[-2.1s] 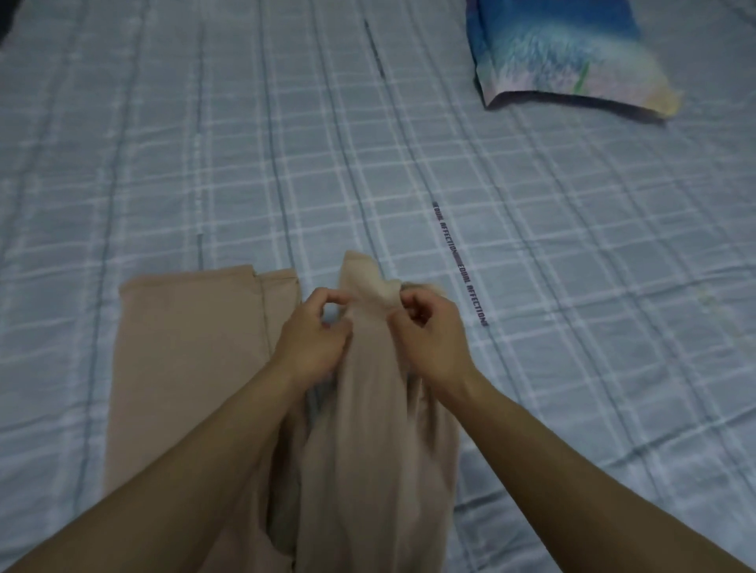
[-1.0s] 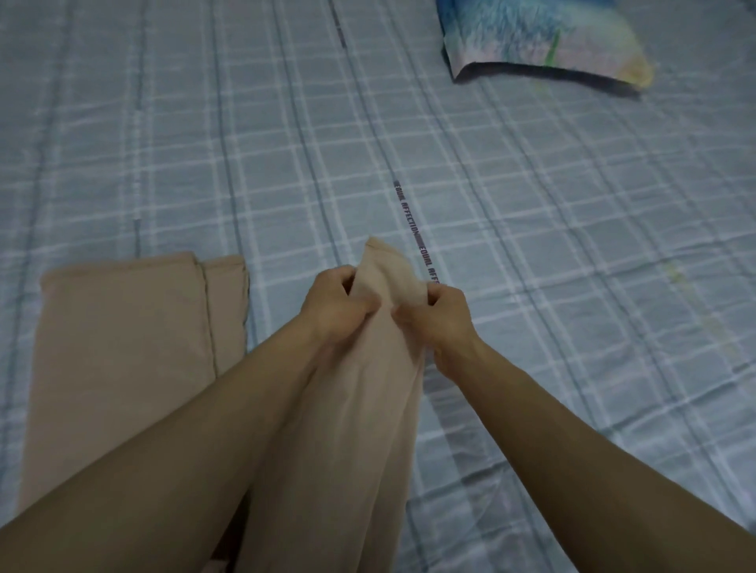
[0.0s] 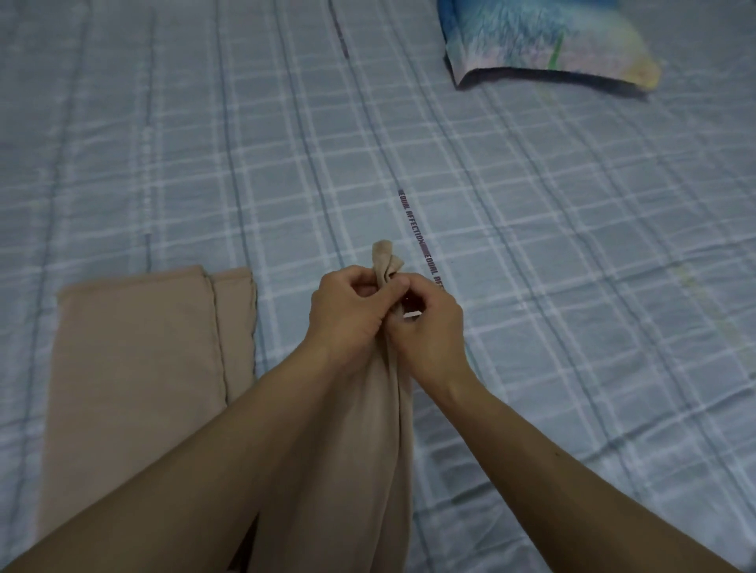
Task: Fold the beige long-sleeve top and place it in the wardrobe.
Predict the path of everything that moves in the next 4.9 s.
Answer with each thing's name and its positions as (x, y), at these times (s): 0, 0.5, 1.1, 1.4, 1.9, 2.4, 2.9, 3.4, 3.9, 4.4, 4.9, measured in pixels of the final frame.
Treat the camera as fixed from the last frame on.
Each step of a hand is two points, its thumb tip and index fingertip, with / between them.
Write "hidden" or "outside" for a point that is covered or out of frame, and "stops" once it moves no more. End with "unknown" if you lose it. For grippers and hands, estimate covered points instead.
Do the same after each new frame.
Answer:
beige long-sleeve top: (248, 419) (243, 459) (94, 544) (72, 527) (153, 486) (165, 482) (150, 553) outside outside outside outside
left hand: (409, 279)/(399, 282) (323, 298)/(334, 292) (33, 282)/(43, 259) (47, 342)/(17, 294) (110, 382)/(68, 322) (136, 384)/(123, 317) (135, 494)/(144, 429) outside/(167, 501) outside outside outside
right hand: (385, 300)/(376, 283) (357, 322)/(364, 291) (102, 324)/(107, 310) (55, 300)/(74, 298) (138, 386)/(153, 323) (125, 402)/(152, 337) (141, 491)/(172, 419) outside/(190, 497) outside outside outside

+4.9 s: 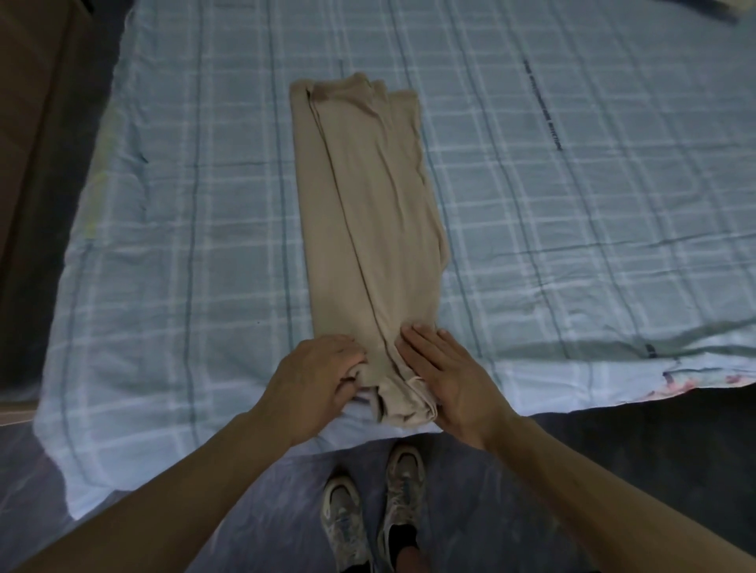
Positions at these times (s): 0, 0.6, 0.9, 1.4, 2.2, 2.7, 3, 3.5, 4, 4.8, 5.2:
beige long-sleeve top: (372, 250) (367, 185) (371, 140) (361, 117) (356, 152) (359, 145) (357, 148) (354, 140) (357, 137) (363, 141) (365, 145)
left hand: (357, 384)/(362, 371) (366, 272)/(348, 235) (344, 141)/(329, 140) (326, 62)/(313, 64) (346, 115)/(337, 94) (348, 130)/(345, 102) (354, 160)/(346, 129) (348, 164)/(339, 144) (329, 222)/(339, 183) (342, 135)/(334, 147) (335, 113)/(339, 86)
right hand: (414, 389)/(402, 339) (418, 252)/(416, 260) (406, 142)/(422, 156) (384, 64)/(384, 64) (351, 111)/(357, 87) (352, 113)/(357, 90) (365, 152)/(368, 118) (368, 150)/(366, 131) (395, 210)/(378, 168) (399, 150)/(393, 144) (401, 119)/(391, 109)

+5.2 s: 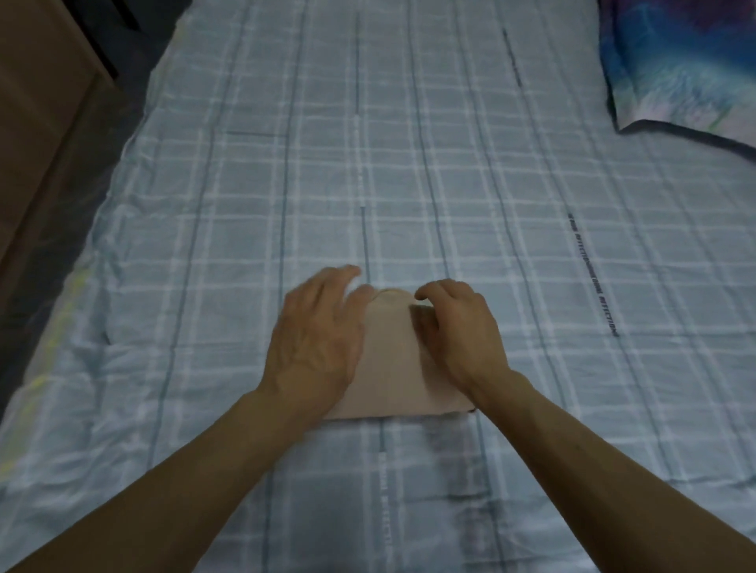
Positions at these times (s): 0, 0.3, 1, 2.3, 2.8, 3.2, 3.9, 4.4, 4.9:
left hand: (353, 323)/(361, 290) (364, 364)/(357, 319) (372, 431)/(379, 351) unknown
right hand: (433, 318)/(421, 303) (392, 362)/(405, 314) (397, 417)/(402, 343) unknown

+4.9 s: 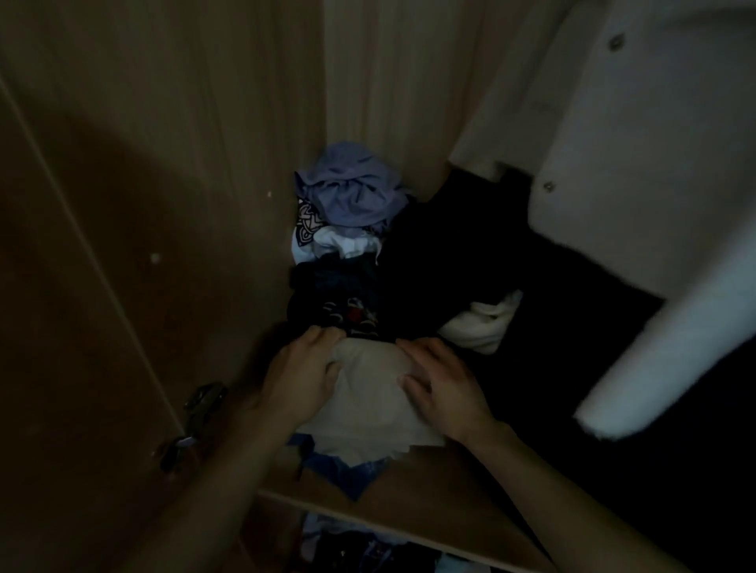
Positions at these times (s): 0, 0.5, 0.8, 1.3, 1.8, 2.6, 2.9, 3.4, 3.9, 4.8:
beige long-sleeve top: (366, 396) (364, 384) (365, 391) (368, 399) (378, 431) stops
left wooden wardrobe door: (59, 390) (59, 390) (59, 390) (59, 390) (59, 390) (59, 390) (59, 390) (59, 390) outside outside
left hand: (336, 359)/(344, 342) (356, 395)/(354, 373) (358, 404)/(357, 380) (348, 421)/(352, 378) outside/(322, 512) unknown
right hand: (405, 375)/(402, 341) (366, 403)/(366, 365) (364, 417)/(371, 373) (386, 449)/(391, 388) outside/(436, 523) unknown

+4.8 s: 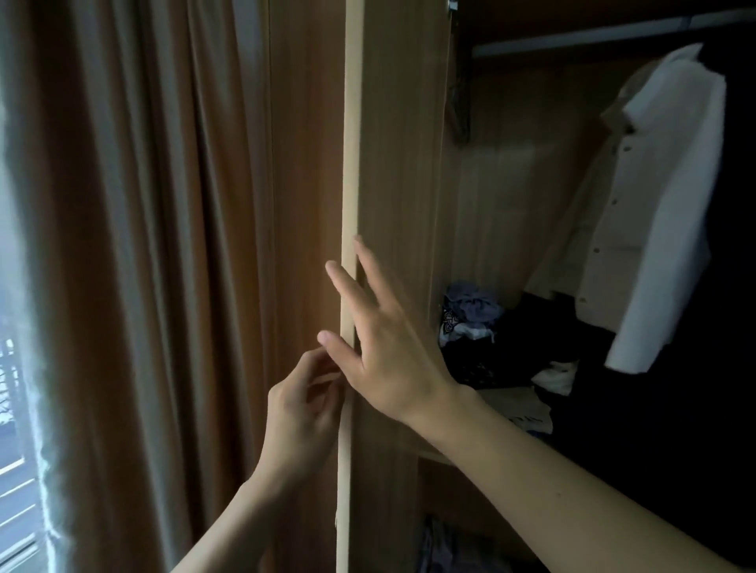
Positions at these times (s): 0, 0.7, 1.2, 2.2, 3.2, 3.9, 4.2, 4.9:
left wooden wardrobe door: (390, 266) (399, 275) (408, 308) (487, 305) (487, 283) (547, 279) (571, 277) (533, 281)
left hand: (338, 381)/(344, 354) (369, 402)/(367, 382) (411, 413)/(400, 385) (597, 426)/(569, 374) (638, 373)/(634, 324) unknown
right hand: (321, 327)/(331, 259) (350, 332)/(355, 256) (385, 341)/(398, 267) (585, 351)/(619, 289) (661, 330)/(672, 284) outside outside outside

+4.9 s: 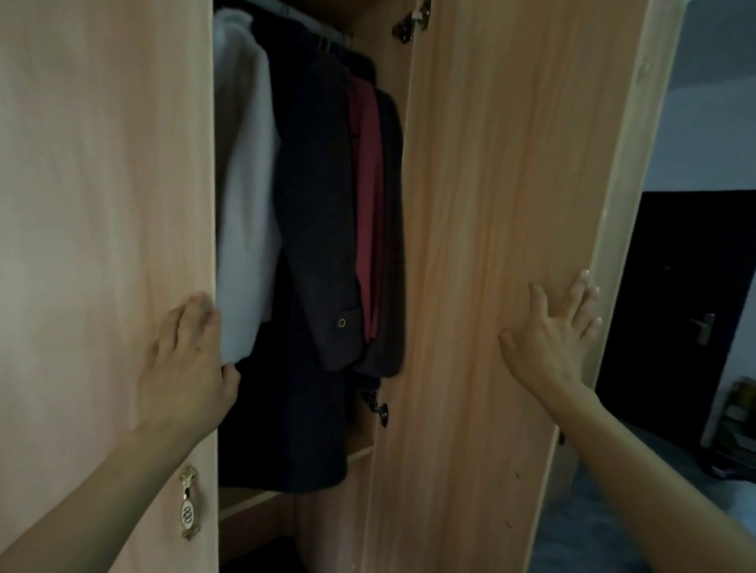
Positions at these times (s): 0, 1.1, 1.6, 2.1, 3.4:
left wooden wardrobe door: (104, 272) (125, 270) (90, 286) (39, 294) (50, 292)
right wooden wardrobe door: (496, 284) (453, 279) (387, 284) (321, 278) (282, 274)
left hand: (225, 381)/(213, 322) (226, 374)/(216, 324) (210, 384)/(203, 335) (187, 383)/(180, 333) (172, 394)/(171, 335)
right hand: (507, 332)/(536, 289) (439, 345)/(474, 298) (391, 351)/(419, 285) (316, 348)/(343, 286) (213, 330)/(237, 280)

